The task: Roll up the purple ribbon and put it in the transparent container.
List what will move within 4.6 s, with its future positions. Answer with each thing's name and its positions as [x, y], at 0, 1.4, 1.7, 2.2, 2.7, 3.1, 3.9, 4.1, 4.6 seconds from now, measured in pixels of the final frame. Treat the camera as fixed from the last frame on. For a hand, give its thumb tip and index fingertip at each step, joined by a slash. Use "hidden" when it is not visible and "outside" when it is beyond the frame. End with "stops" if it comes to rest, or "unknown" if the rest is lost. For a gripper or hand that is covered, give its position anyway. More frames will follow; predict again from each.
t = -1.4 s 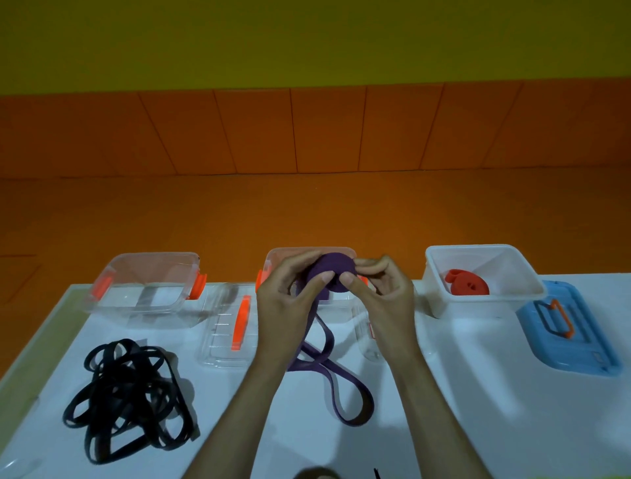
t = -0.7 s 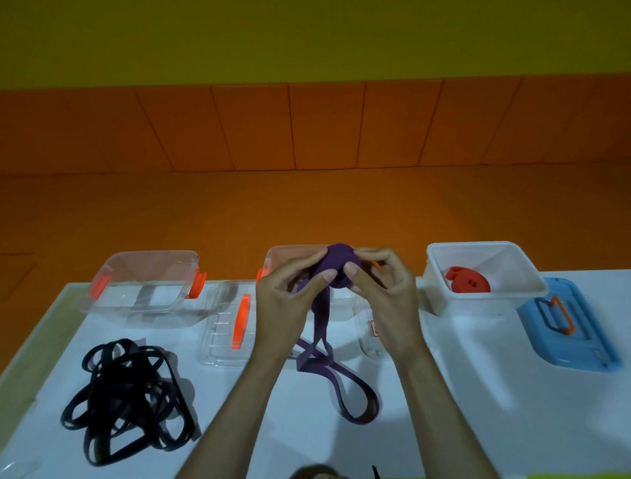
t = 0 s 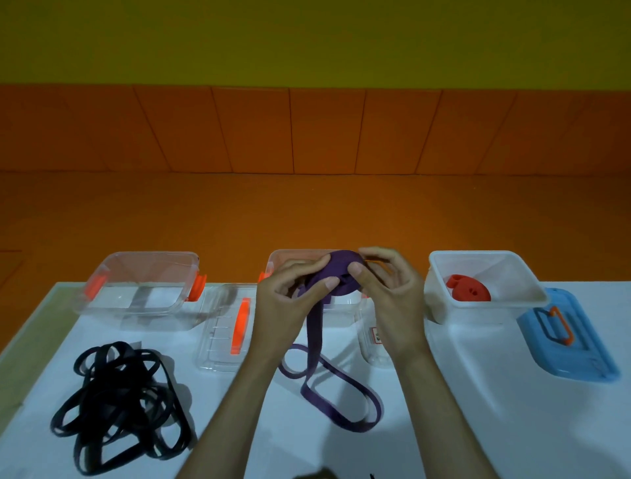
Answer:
purple ribbon: [341, 274] [358, 292] [359, 301] [342, 301] [331, 305] [323, 302] [340, 287] [343, 282] [348, 297]
left hand: [330, 279]/[324, 259] [344, 291]/[342, 273] [346, 302]/[340, 277] [330, 311]/[323, 274] [317, 296]/[316, 275] [311, 293]/[300, 283] [331, 277]/[323, 265] [328, 285]/[327, 261] [338, 296]/[329, 276]
right hand: [352, 267]/[359, 255] [364, 289]/[374, 277] [365, 289]/[376, 278] [353, 289]/[358, 285] [337, 289]/[346, 285] [327, 283]/[341, 277] [346, 274]/[359, 270] [351, 268]/[356, 258] [344, 281]/[356, 275]

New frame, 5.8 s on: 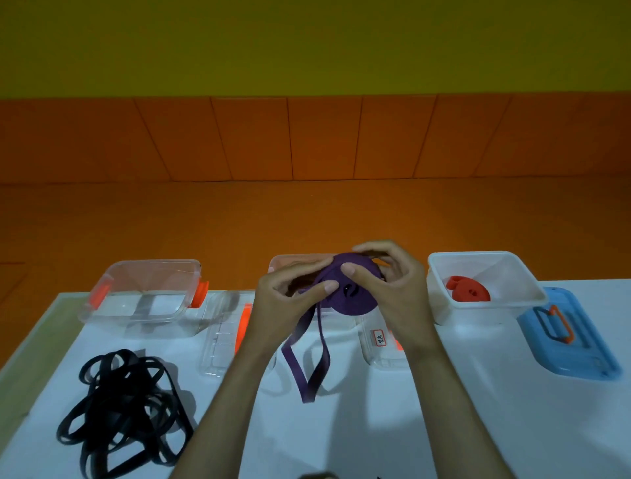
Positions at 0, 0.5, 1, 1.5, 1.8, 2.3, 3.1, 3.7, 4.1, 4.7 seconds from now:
purple ribbon: [350, 284] [334, 287] [327, 292] [332, 296] [322, 291] [342, 293] [316, 301] [335, 283] [324, 286] [331, 284]
left hand: [330, 284]/[326, 260] [320, 289]/[316, 263] [316, 291]/[308, 262] [303, 323]/[303, 304] [285, 376]/[296, 351] [263, 393]/[257, 394] [264, 356]/[271, 316] [325, 283]/[311, 254] [314, 287]/[305, 264] [317, 286]/[314, 257]
right hand: [345, 269]/[353, 252] [342, 273]/[346, 255] [330, 276]/[336, 267] [330, 279]/[335, 265] [323, 269]/[330, 254] [325, 272]/[332, 258] [312, 286]/[318, 266] [337, 269]/[353, 262] [335, 276]/[343, 273] [339, 270]/[347, 265]

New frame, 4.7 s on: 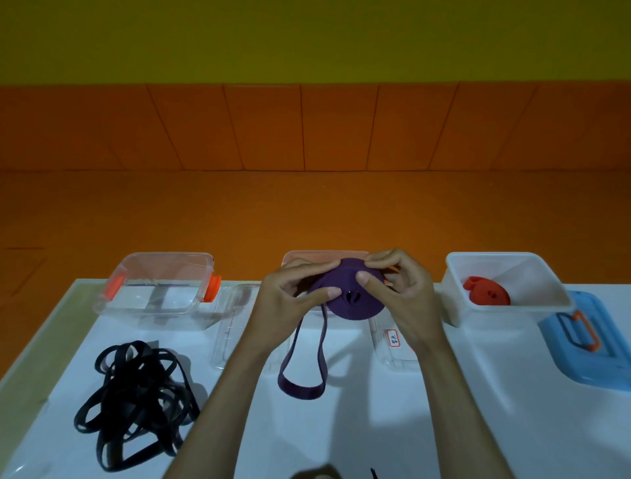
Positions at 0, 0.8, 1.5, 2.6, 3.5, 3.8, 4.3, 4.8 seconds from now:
purple ribbon: [352, 290] [354, 291] [360, 300] [340, 327] outside outside [317, 373] [336, 288]
left hand: [337, 291]/[334, 260] [335, 287]/[338, 262] [344, 294]/[337, 273] [315, 322]/[312, 295] [247, 478]/[250, 431] outside/[246, 469] [285, 381]/[270, 368] [317, 288]/[304, 283]
right hand: [360, 276]/[369, 271] [358, 278]/[364, 261] [368, 280]/[382, 271] [339, 303]/[350, 282] [284, 444]/[292, 425] [285, 467]/[303, 450] [330, 339]/[339, 333] [354, 277]/[357, 275]

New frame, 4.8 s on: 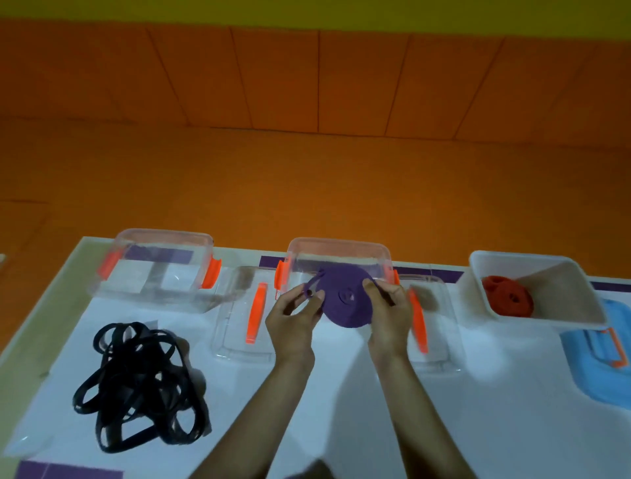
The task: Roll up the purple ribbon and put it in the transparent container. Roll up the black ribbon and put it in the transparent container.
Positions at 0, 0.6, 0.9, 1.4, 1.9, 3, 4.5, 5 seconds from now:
purple ribbon: [346, 295] [339, 279] [335, 286] stops
long black ribbon: [139, 383] [139, 383] [139, 383] [139, 383] [139, 383] [136, 389] [11, 420] [4, 434]
left hand: [324, 295]/[310, 287] [329, 263]/[322, 265] [327, 267]/[319, 271] [326, 270]/[317, 272] [290, 290]/[293, 283] [117, 388]/[128, 368] outside outside
right hand: [366, 283]/[370, 282] [352, 283]/[357, 279] [345, 294]/[353, 287] [351, 290]/[352, 290] [319, 281]/[319, 276] [168, 389]/[169, 394] [55, 310]/[53, 309] [22, 371]/[15, 366]

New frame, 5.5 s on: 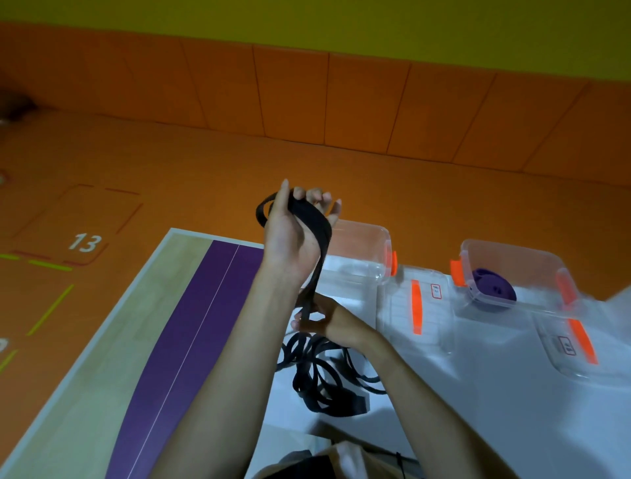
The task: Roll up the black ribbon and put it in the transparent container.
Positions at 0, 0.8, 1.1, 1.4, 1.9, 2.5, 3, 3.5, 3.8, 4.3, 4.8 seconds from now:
long black ribbon: [323, 373] [352, 364] [352, 364] [360, 347] [361, 344] [369, 331] [359, 336] [342, 356] [348, 355] [348, 353] [348, 346]
short black ribbon: [307, 215] [328, 256] [331, 253] [332, 234] [319, 227] [319, 281] [325, 289] [303, 291] [293, 281] [292, 286] [287, 292]
left hand: [292, 190]/[305, 201] [314, 273]/[334, 282] [309, 244]/[322, 256] [332, 210]/[344, 238] [327, 203]/[319, 228] [332, 285]/[334, 298] [341, 301]/[335, 309] [319, 294]/[312, 313] [307, 281]/[304, 299] [304, 287]/[296, 301] [295, 294]/[287, 303]
right hand: [290, 324]/[285, 297] [346, 216]/[336, 224] [380, 223]/[370, 217] [343, 305]/[344, 285] [358, 299]/[350, 302] [357, 273]/[355, 274] [360, 302]/[344, 283] [347, 354]/[347, 341] [367, 374]/[361, 355] [366, 393]/[355, 357] [353, 373]/[354, 366]

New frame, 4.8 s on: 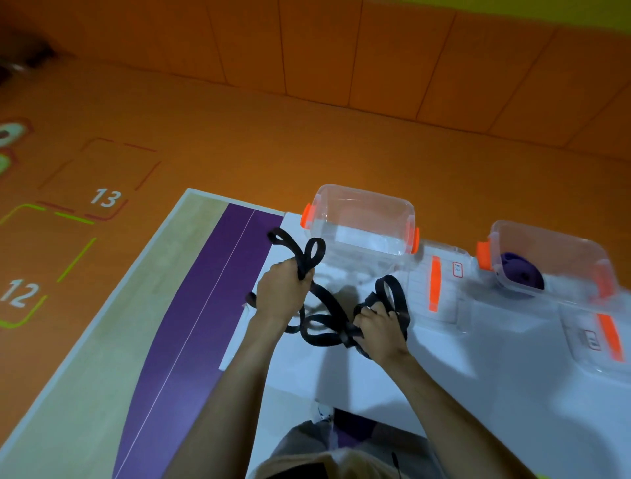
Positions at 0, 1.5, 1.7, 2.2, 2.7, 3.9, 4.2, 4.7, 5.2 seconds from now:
long black ribbon: [360, 322] [380, 355] [386, 342] [385, 339] [370, 341] stops
short black ribbon: [301, 265] [286, 290] [289, 288] [290, 258] [317, 264] [360, 257] [361, 263] [350, 251] [345, 250]
left hand: [309, 267]/[300, 276] [291, 292]/[284, 306] [295, 291]/[288, 304] [298, 261]/[285, 273] [328, 271]/[318, 277] [366, 267]/[369, 259] [367, 270]/[371, 247] [347, 256]/[345, 243] [347, 261]/[347, 240]
right hand: [362, 348]/[364, 341] [392, 353]/[380, 337] [407, 343]/[405, 335] [393, 347]/[400, 360] [370, 266]/[358, 274] [366, 253]/[372, 244] [375, 257]/[374, 249] [368, 251]/[366, 248] [362, 255]/[354, 245]

